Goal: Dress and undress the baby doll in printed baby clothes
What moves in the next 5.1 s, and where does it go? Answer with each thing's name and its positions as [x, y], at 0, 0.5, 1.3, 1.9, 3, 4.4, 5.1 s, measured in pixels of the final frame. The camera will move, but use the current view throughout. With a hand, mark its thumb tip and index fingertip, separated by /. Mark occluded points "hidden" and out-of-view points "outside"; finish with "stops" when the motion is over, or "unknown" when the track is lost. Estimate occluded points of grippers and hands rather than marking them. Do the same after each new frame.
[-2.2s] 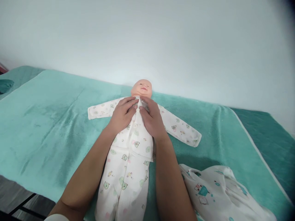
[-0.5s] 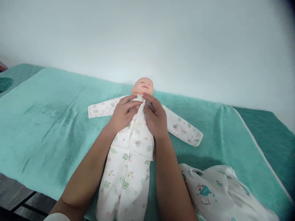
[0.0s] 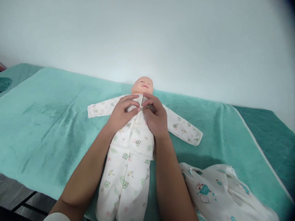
left hand: [140, 109]/[140, 109] [139, 110]/[138, 111] [136, 107]/[137, 110] [136, 107]/[142, 107] [133, 125]/[133, 126] [136, 124]/[133, 125] [139, 124]/[134, 125]
right hand: [146, 109]/[143, 107] [146, 110]/[143, 110] [144, 108]/[143, 109] [145, 108]/[143, 103] [137, 125]/[135, 102] [136, 126]/[133, 105] [136, 127]/[133, 105]

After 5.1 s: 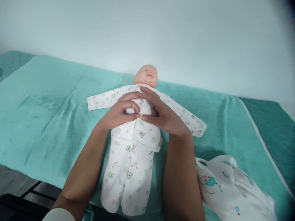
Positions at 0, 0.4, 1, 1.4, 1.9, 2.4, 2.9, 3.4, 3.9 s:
white printed baby shirt: [140, 117] [140, 117] [140, 116] [143, 117] [142, 117] [143, 120] [147, 119] [157, 120] [157, 125]
left hand: [143, 115]/[137, 117] [143, 113]/[148, 112] [145, 120]/[145, 106] [139, 115]/[139, 116] [136, 111]/[141, 106] [130, 104]/[129, 107] [96, 100]/[99, 95] [121, 99]/[129, 97] [121, 97]/[128, 90]
right hand: [141, 118]/[137, 95] [141, 113]/[138, 93] [139, 103]/[141, 90] [151, 99]/[151, 87] [149, 103]/[146, 88] [153, 105]/[146, 93] [156, 103]/[152, 94] [182, 103]/[175, 93] [160, 107]/[151, 91]

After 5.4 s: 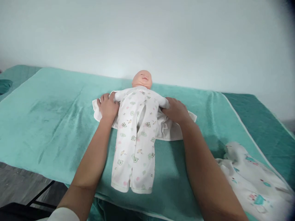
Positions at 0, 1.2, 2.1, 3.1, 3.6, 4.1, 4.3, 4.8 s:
baby doll: [139, 110] [147, 110] [144, 110] [142, 111] [138, 112] [130, 105] [129, 107] [134, 110]
white printed baby shirt: [160, 123] [124, 114] [120, 113] [163, 123] [165, 123] [160, 117] [159, 117] [159, 120]
left hand: [115, 102]/[115, 93] [114, 103]/[113, 93] [112, 102]/[112, 93] [167, 106]/[167, 104] [164, 105]/[165, 102] [150, 93]/[156, 88] [149, 93]/[154, 90] [153, 100]/[155, 100]
right hand: [164, 109]/[163, 100] [133, 94]/[130, 95] [122, 97]/[119, 94] [171, 107]/[165, 98] [174, 106]/[170, 99] [181, 106]/[177, 101] [179, 106]/[178, 101] [189, 101]/[188, 98]

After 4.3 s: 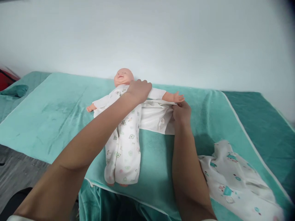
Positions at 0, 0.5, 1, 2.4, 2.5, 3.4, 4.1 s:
white printed baby pants: [123, 139] [123, 139] [121, 139] [118, 153] [119, 152] [118, 164] [118, 165]
left hand: [141, 94]/[146, 91] [144, 101]/[147, 100] [127, 103]/[123, 98] [113, 130]/[113, 120] [114, 131]/[113, 120] [115, 144]/[112, 133] [115, 147]/[112, 140]
right hand: [172, 105]/[171, 101] [180, 101]/[179, 98] [136, 106]/[138, 100] [138, 137]/[141, 124] [137, 138]/[142, 125] [133, 148]/[138, 137] [133, 150]/[136, 140]

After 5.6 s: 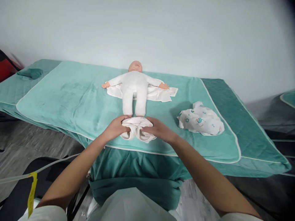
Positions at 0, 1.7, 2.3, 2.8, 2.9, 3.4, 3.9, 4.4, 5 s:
baby doll: [135, 83] [135, 83] [135, 83] [132, 86] [132, 87] [125, 80] [95, 74] stops
white printed baby shirt: [152, 93] [152, 93] [152, 93] [152, 93] [152, 93] [152, 93] [152, 93] [152, 93] [143, 98]
white printed baby pants: [137, 128] [128, 112] [112, 80] [113, 112] [113, 112] [113, 112] [113, 112] [113, 112] [120, 115]
left hand: [129, 129]/[133, 121] [111, 87]/[97, 88] [118, 88]/[111, 79] [123, 99]/[123, 95] [129, 97]/[129, 96] [121, 79]/[122, 82] [89, 76]/[91, 80] [98, 95]/[105, 89] [123, 104]/[128, 102]
right hand: [139, 128]/[139, 124] [152, 80]/[174, 84] [117, 46]/[116, 55] [132, 75]/[133, 71] [137, 72]/[140, 68] [128, 66]/[130, 71] [97, 62]/[100, 63] [128, 74]/[131, 79] [133, 109]/[129, 112]

